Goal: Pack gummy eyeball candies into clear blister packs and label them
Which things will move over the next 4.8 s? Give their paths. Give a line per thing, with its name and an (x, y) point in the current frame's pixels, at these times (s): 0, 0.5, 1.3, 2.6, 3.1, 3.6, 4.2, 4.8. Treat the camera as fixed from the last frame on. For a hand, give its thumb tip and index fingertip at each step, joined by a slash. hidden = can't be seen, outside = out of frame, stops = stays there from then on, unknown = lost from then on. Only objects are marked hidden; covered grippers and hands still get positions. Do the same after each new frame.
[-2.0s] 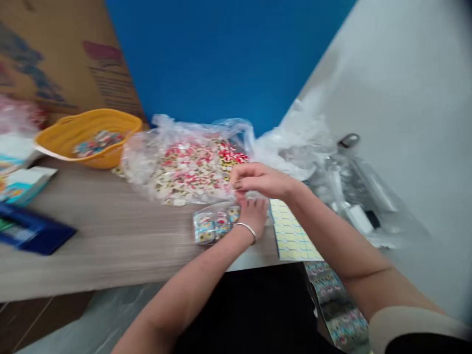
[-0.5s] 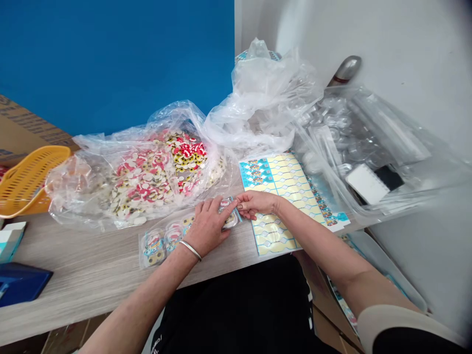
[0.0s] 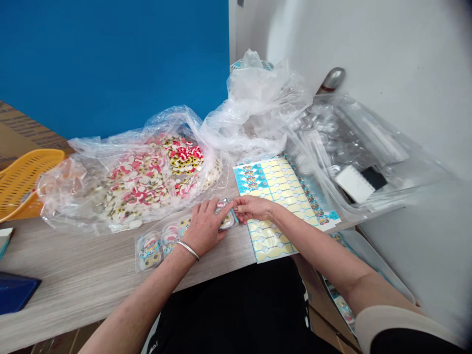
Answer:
clear blister pack of gummy eyeball candies: (185, 235) (184, 235) (187, 231) (209, 222) (205, 226) (202, 228) stops
left hand: (221, 227)/(232, 203) (221, 228)/(231, 203) (207, 241)/(212, 209) (189, 252)/(180, 228) (187, 251)/(182, 230) (182, 258)/(162, 232) (178, 264)/(159, 245) (164, 261)/(161, 248)
right hand: (230, 212)/(235, 211) (235, 211)/(233, 210) (229, 229)/(216, 200) (245, 215)/(230, 189) (224, 243)/(214, 203) (217, 246)/(202, 219) (214, 239)/(203, 218) (213, 234)/(203, 215)

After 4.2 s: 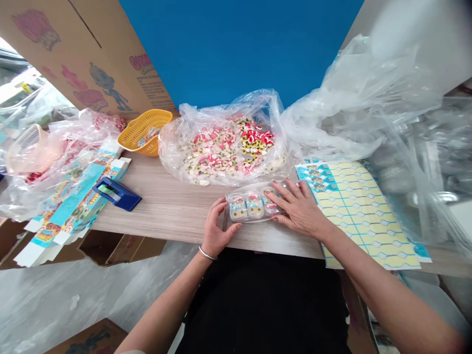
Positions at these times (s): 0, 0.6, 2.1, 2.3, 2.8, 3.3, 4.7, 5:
left hand: (239, 223)/(227, 202) (231, 215)/(229, 204) (278, 217)/(277, 182) (276, 213)/(276, 183) (294, 219)/(290, 187) (287, 182)/(289, 181) (290, 209)/(290, 183) (294, 211)/(289, 184)
right hand: (272, 216)/(266, 194) (272, 211)/(266, 191) (275, 219)/(272, 188) (291, 213)/(287, 186) (297, 210)/(291, 188) stops

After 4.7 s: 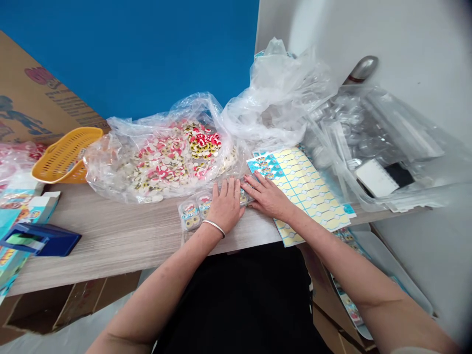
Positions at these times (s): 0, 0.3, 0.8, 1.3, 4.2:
right hand: (250, 204)/(240, 185) (249, 203)/(240, 184) (250, 203)/(242, 182) (250, 205)/(241, 183) (158, 204)/(168, 206)

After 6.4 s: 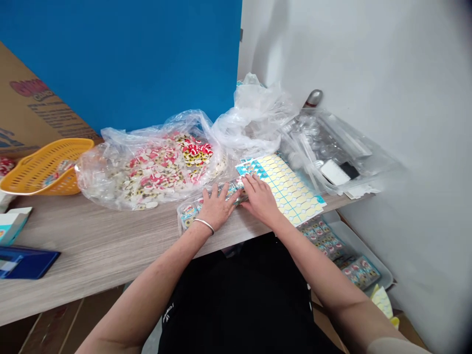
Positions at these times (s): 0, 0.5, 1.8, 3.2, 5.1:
left hand: (234, 205)/(240, 191) (204, 225)/(211, 205) (196, 228)/(206, 210) (195, 227)/(203, 209) unknown
right hand: (243, 201)/(242, 184) (240, 200)/(235, 183) (234, 207)/(230, 184) (204, 226)/(199, 207) outside/(14, 277)

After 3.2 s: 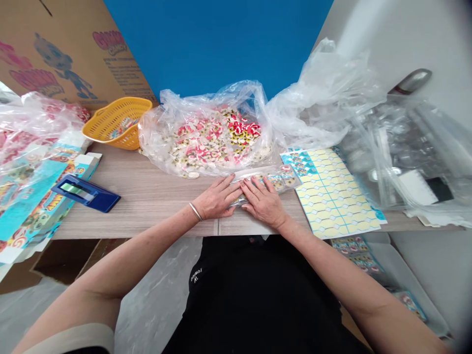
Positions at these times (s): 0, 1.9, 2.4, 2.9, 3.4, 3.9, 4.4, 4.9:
right hand: (242, 206)/(240, 186) (75, 205)/(92, 205) (104, 208)/(110, 210) (180, 187)/(190, 189) (237, 208)/(245, 215) (237, 201)/(243, 212) (238, 202)/(242, 213) (240, 204)/(245, 216)

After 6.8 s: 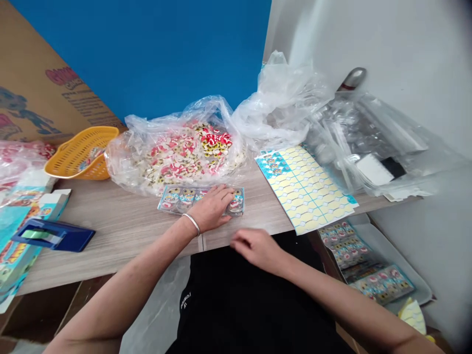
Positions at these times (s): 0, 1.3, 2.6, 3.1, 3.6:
left hand: (227, 217)/(236, 199) (231, 217)/(235, 198) (236, 219)/(238, 198) (235, 215)/(238, 198) (229, 213)/(235, 198)
right hand: (231, 243)/(231, 244) (238, 215)/(232, 209) (244, 209)/(241, 210) (241, 216)/(237, 209) (241, 215)/(234, 211)

